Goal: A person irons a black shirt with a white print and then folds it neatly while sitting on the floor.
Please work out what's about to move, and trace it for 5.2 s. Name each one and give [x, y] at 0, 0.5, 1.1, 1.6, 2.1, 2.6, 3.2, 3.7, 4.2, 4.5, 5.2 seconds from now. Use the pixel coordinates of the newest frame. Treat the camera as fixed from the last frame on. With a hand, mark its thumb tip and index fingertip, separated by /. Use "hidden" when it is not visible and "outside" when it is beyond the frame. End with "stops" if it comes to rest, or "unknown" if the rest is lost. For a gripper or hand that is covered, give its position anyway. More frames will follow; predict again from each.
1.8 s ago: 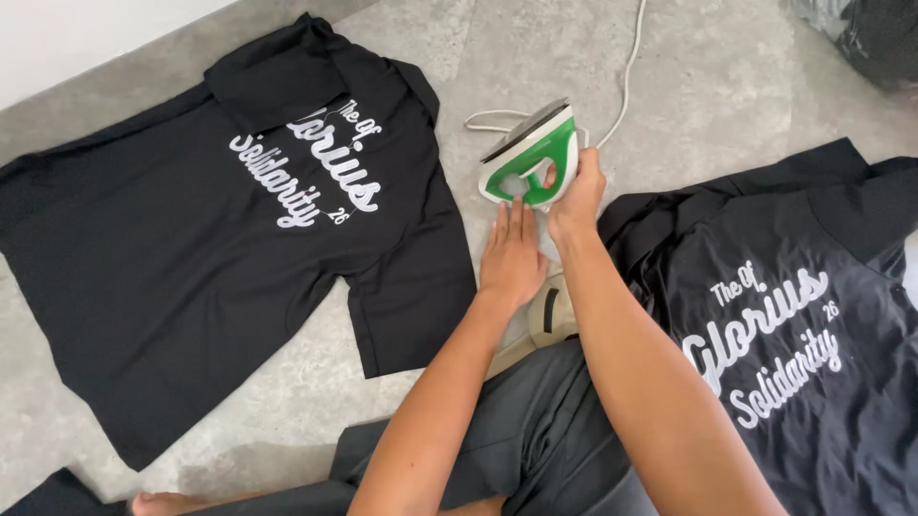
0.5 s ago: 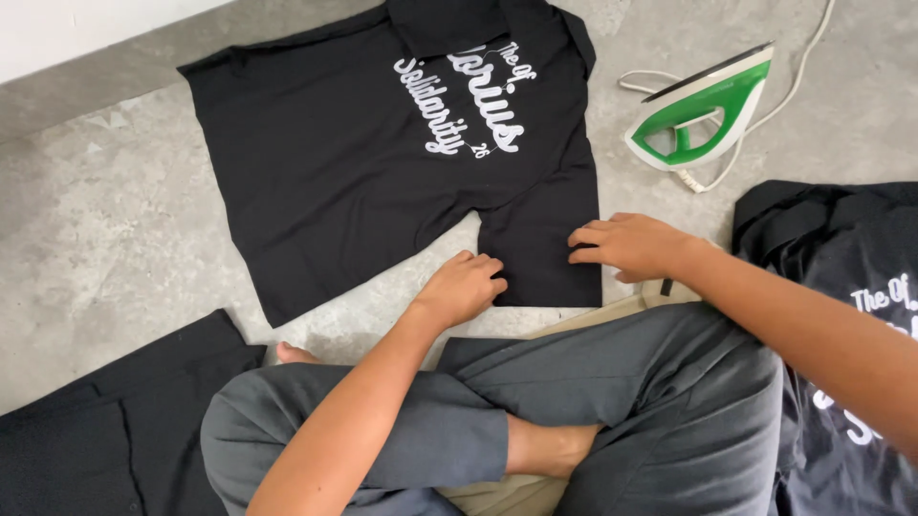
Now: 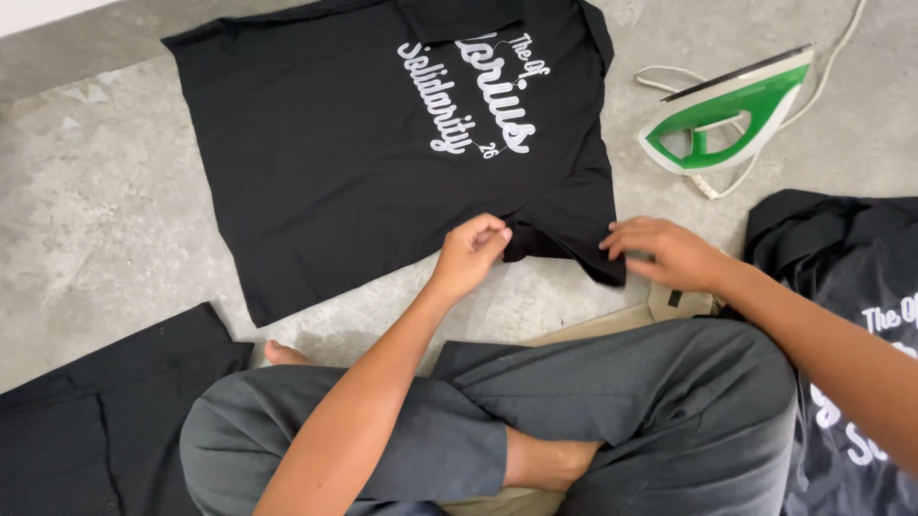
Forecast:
black T-shirt with white print: [394, 143] [394, 148] [394, 146] [405, 143] [411, 160] stops
left hand: [507, 237]/[511, 233] [509, 234]/[489, 209] [498, 250]/[489, 259] [518, 271]/[513, 251] [382, 239]/[356, 203] [336, 285]/[284, 216] [290, 336]/[261, 241] [290, 321]/[252, 238] [299, 310]/[254, 233] [307, 306]/[261, 232] [470, 267]/[464, 226]
right hand: [624, 263]/[614, 259] [605, 202]/[600, 177] [608, 219]/[609, 209] [536, 259]/[533, 219] [514, 233]/[523, 191] [502, 244]/[524, 191] [515, 249]/[533, 196] [560, 196]/[604, 167] [557, 197]/[615, 160] [550, 198]/[591, 159] [613, 209]/[640, 203]

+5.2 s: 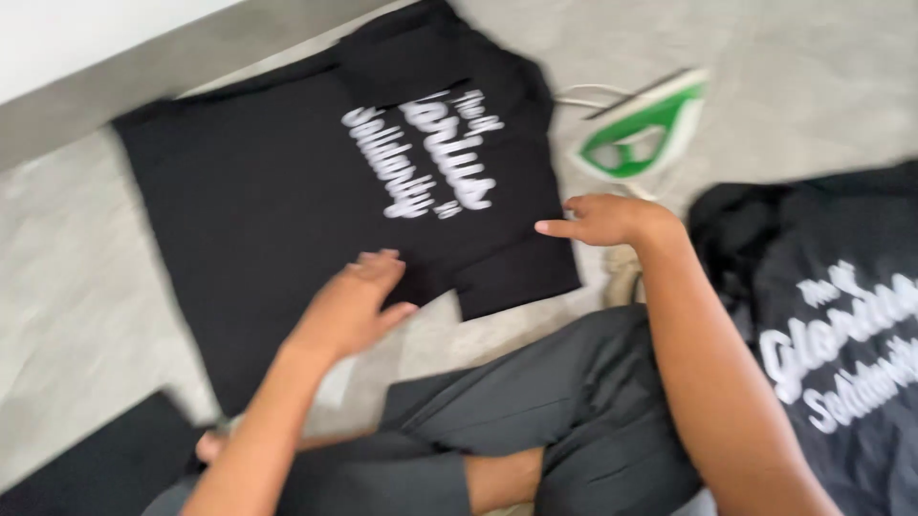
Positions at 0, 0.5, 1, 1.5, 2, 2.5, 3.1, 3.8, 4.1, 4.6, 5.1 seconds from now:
green and white iron: [644, 128] [644, 128] [645, 123] [550, 157] [483, 164] [460, 173] [500, 171] [483, 188] [462, 223] [439, 235] [453, 224]
left hand: [410, 310]/[399, 267] [650, 227]/[639, 170] [634, 232]/[638, 194] [293, 303]/[276, 250] [219, 353]/[178, 283] [218, 361]/[165, 287] [210, 367]/[170, 285] [205, 331]/[165, 286] [203, 316]/[172, 287] [212, 348]/[168, 283] [222, 340]/[165, 289]
right hand: [544, 229]/[576, 213] [639, 161]/[682, 145] [648, 143]/[662, 135] [531, 153]/[534, 122] [438, 177]/[441, 160] [422, 194]/[420, 180] [459, 197]/[457, 180] [450, 223]/[446, 208] [426, 260]/[426, 247] [399, 269]/[401, 258] [408, 266]/[418, 252]

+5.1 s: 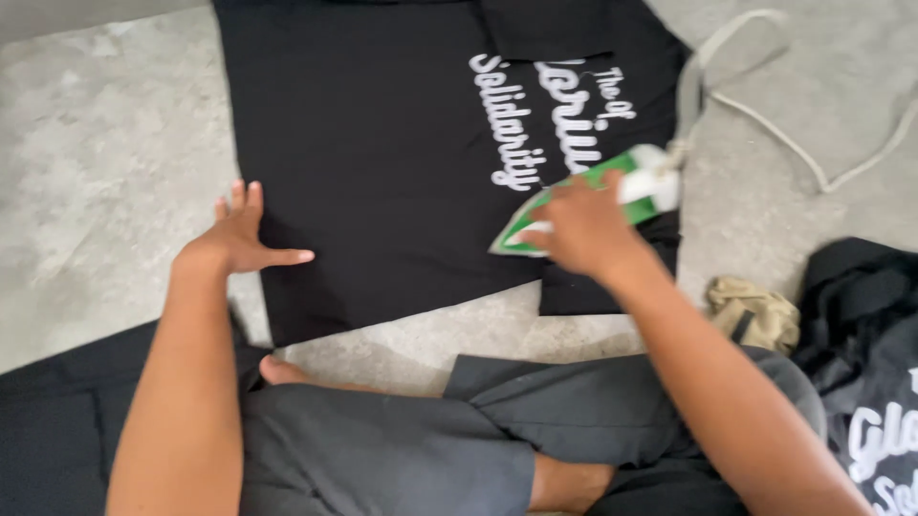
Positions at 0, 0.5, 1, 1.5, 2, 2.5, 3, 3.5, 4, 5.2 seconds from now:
green and white iron: [590, 205] [687, 180] [617, 195] [613, 192] [619, 177] [582, 175] [537, 175] [483, 165] [437, 189] [411, 221]
left hand: [306, 260]/[251, 190] [303, 275]/[252, 193] [297, 265]/[249, 189] [293, 237]/[255, 196] [292, 240]/[255, 195] [292, 259]/[253, 190] [291, 244]/[264, 187] [286, 248]/[259, 180] [276, 220]/[257, 176] [289, 251]/[264, 173]
right hand: [527, 237]/[537, 224] [628, 190]/[632, 188] [559, 197]/[575, 189] [550, 193]/[565, 185] [550, 163]/[569, 158] [540, 165]/[571, 159] [496, 160]/[522, 148] [442, 145]/[472, 141] [397, 189]/[423, 176] [362, 218]/[392, 210]

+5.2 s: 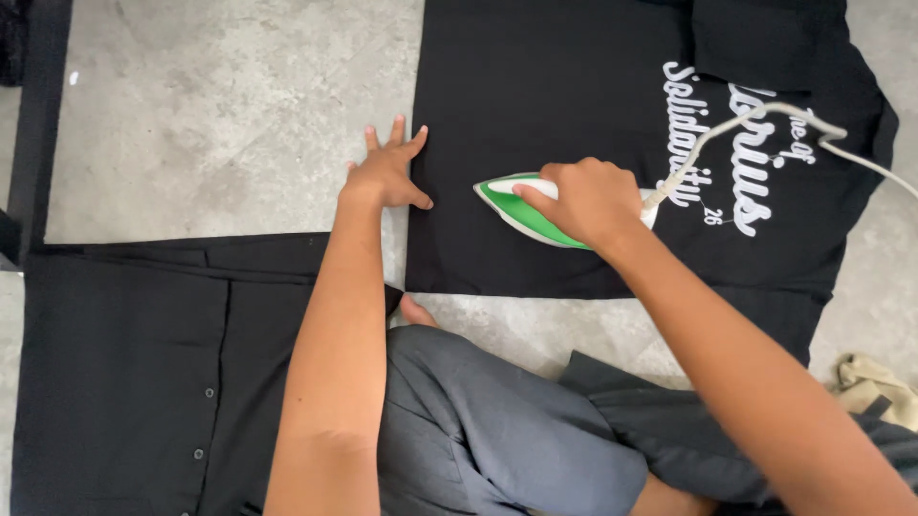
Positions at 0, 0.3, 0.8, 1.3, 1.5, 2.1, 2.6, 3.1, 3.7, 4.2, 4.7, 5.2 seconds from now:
green and white iron: [567, 208] [549, 182] [533, 172] [682, 215] [766, 229] [823, 227] [837, 235] [814, 225] [862, 224] [793, 231] [749, 241] [774, 231]
left hand: [428, 210]/[421, 131] [424, 212]/[408, 131] [431, 209]/[419, 124] [431, 212]/[421, 134] [435, 222]/[425, 146] [433, 226]/[426, 150] [426, 230]/[438, 147] [477, 235]/[483, 157] [473, 237]/[482, 158] [473, 236]/[479, 155] [470, 233]/[474, 152] [462, 231]/[468, 149]
right hand: [524, 194]/[545, 193] [509, 160]/[532, 161] [492, 151]/[518, 151] [644, 208]/[661, 205] [732, 213]/[745, 213] [787, 231]/[801, 219] [793, 239]/[820, 222] [760, 240]/[777, 222] [808, 232]/[821, 224] [737, 240]/[741, 232] [695, 249]/[699, 240] [725, 246]/[724, 233]

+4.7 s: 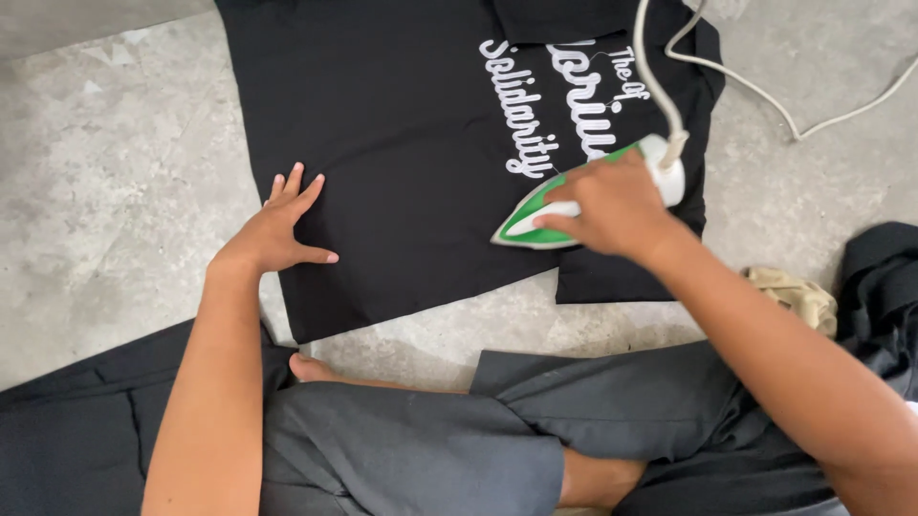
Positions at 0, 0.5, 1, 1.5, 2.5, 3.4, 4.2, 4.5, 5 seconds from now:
green and white iron: [590, 199] [610, 183] [625, 191] [559, 217] [532, 230] [423, 264] [421, 260] [411, 266] [382, 276]
left hand: [333, 262]/[317, 179] [323, 262]/[309, 178] [321, 263]/[305, 178] [317, 262]/[300, 177] [302, 276]/[271, 180] [280, 245]/[282, 179] [287, 234]/[262, 178] [272, 233]/[265, 178] [267, 235]/[268, 177]
right hand: [542, 221]/[549, 210] [571, 210]/[571, 196] [582, 215]/[590, 204] [514, 247]/[521, 233] [486, 254]/[499, 240] [393, 267]/[397, 244] [401, 274]/[403, 252] [388, 279]/[395, 258] [354, 296]/[369, 272]

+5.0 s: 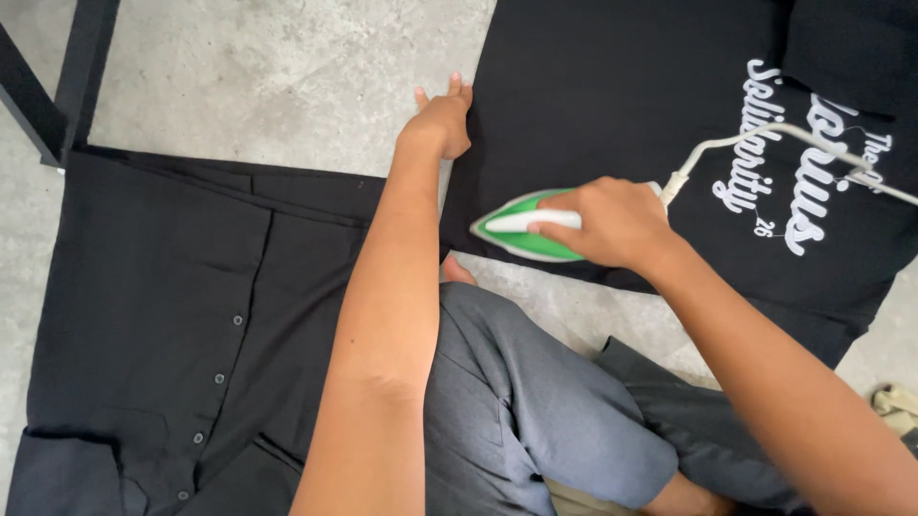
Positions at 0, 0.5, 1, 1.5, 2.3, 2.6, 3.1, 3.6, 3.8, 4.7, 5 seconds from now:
green and white iron: [568, 224] [561, 209] [552, 223] [545, 223] [542, 208] [567, 228] [567, 163] [624, 198] [629, 165] [612, 146] [610, 163]
left hand: [440, 140]/[462, 88] [438, 133]/[468, 87] [445, 133]/[495, 91] [444, 134]/[495, 90] [440, 136]/[490, 92] [443, 135]/[489, 94] [440, 121]/[459, 91] [485, 117]/[486, 75] [474, 121]/[478, 81] [480, 104]/[468, 109] [492, 115]/[471, 114]
right hand: [539, 229]/[548, 215] [528, 198]/[547, 185] [520, 227]/[527, 208] [508, 227]/[524, 209] [508, 207]/[527, 187] [534, 229]/[552, 212] [535, 132]/[557, 129] [597, 190]/[607, 177] [605, 147]/[612, 135] [583, 122]/[591, 119] [583, 146]/[593, 135]

